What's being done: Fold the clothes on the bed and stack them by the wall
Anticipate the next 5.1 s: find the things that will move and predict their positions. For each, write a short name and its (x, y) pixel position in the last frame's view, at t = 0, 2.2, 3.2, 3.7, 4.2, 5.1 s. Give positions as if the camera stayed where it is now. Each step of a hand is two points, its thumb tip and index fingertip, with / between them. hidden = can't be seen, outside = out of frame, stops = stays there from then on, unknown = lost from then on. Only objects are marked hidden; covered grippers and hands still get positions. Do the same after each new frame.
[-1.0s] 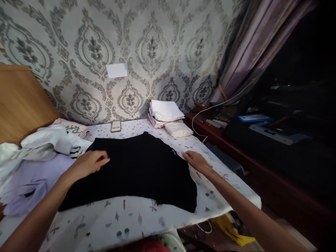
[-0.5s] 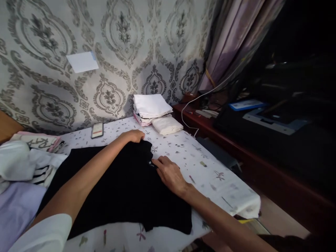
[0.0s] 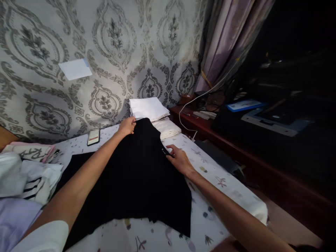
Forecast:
black T-shirt: (131, 182) (115, 204) (123, 198) (113, 204) (118, 204) (126, 198)
left hand: (134, 123)/(136, 123) (62, 249)/(70, 237) (69, 172)/(73, 169) (51, 192)/(58, 188) (50, 204)/(57, 199) (69, 185)/(72, 175)
right hand: (168, 155)/(165, 147) (165, 186)/(165, 186) (142, 136)/(143, 134) (155, 147)/(153, 146) (167, 156)/(161, 158) (156, 155)/(157, 142)

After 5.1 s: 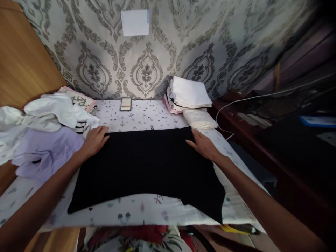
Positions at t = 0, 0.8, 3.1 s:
black T-shirt: (147, 164) (145, 165) (134, 152)
left hand: (108, 136)/(109, 130) (107, 144)/(99, 134) (89, 153)/(94, 147)
right hand: (187, 140)/(190, 129) (156, 136)/(156, 129) (196, 145)/(203, 150)

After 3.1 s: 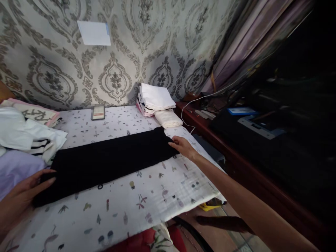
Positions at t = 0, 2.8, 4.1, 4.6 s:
black T-shirt: (113, 161) (121, 156) stops

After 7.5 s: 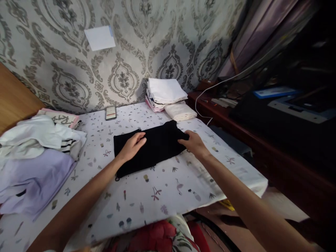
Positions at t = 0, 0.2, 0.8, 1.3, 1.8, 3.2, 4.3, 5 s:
black T-shirt: (152, 146) (144, 149) (137, 146) (134, 147) (133, 148) (135, 149) (170, 146) (162, 148)
left hand: (146, 138)/(146, 133) (128, 123)/(135, 130) (134, 129)/(130, 129) (116, 142)/(113, 137) (119, 137)/(120, 128) (124, 137)/(120, 130) (156, 158)/(162, 161) (164, 149)/(164, 144)
right hand: (178, 139)/(180, 137) (158, 142)/(153, 136) (139, 154)/(129, 153) (121, 167)/(115, 173) (119, 171)/(118, 169) (123, 182)/(118, 168) (174, 141)/(176, 139) (165, 140)/(166, 135)

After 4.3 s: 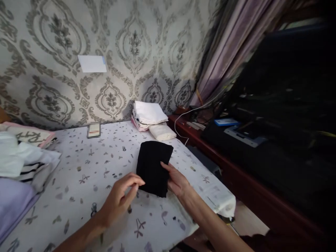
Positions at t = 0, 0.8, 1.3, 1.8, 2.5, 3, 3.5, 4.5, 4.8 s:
black T-shirt: (154, 167) (145, 170) (166, 140) (165, 126) (163, 127) stops
white FILA T-shirt: (10, 155) (10, 155) (10, 155) (10, 155) (10, 155) outside (52, 128) (104, 185) (135, 151)
left hand: (141, 181)/(146, 184) (148, 171)/(149, 165) (161, 144)/(157, 142) (155, 125)/(152, 125) (109, 168)/(114, 165) outside/(6, 155) (22, 84)/(36, 101) (100, 168)/(102, 165) unknown
right hand: (158, 161)/(159, 159) (149, 161)/(150, 156) (173, 130)/(176, 132) (173, 124)/(178, 121) (154, 126)/(160, 123) (146, 133)/(146, 131) (102, 156)/(112, 135) (139, 136)/(141, 141) (187, 127)/(184, 125)

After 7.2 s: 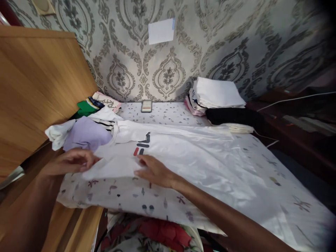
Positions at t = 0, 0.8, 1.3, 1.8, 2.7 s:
white FILA T-shirt: (181, 160) (168, 166) (169, 162) (170, 157) (169, 164)
left hand: (88, 166)/(86, 167) (122, 139)/(127, 136) (120, 104)/(120, 105) (134, 106)/(134, 106) (136, 126)/(131, 121)
right hand: (136, 176)/(132, 162) (228, 138)/(219, 136) (230, 109)/(228, 109) (218, 112)/(215, 110) (192, 128)/(190, 122)

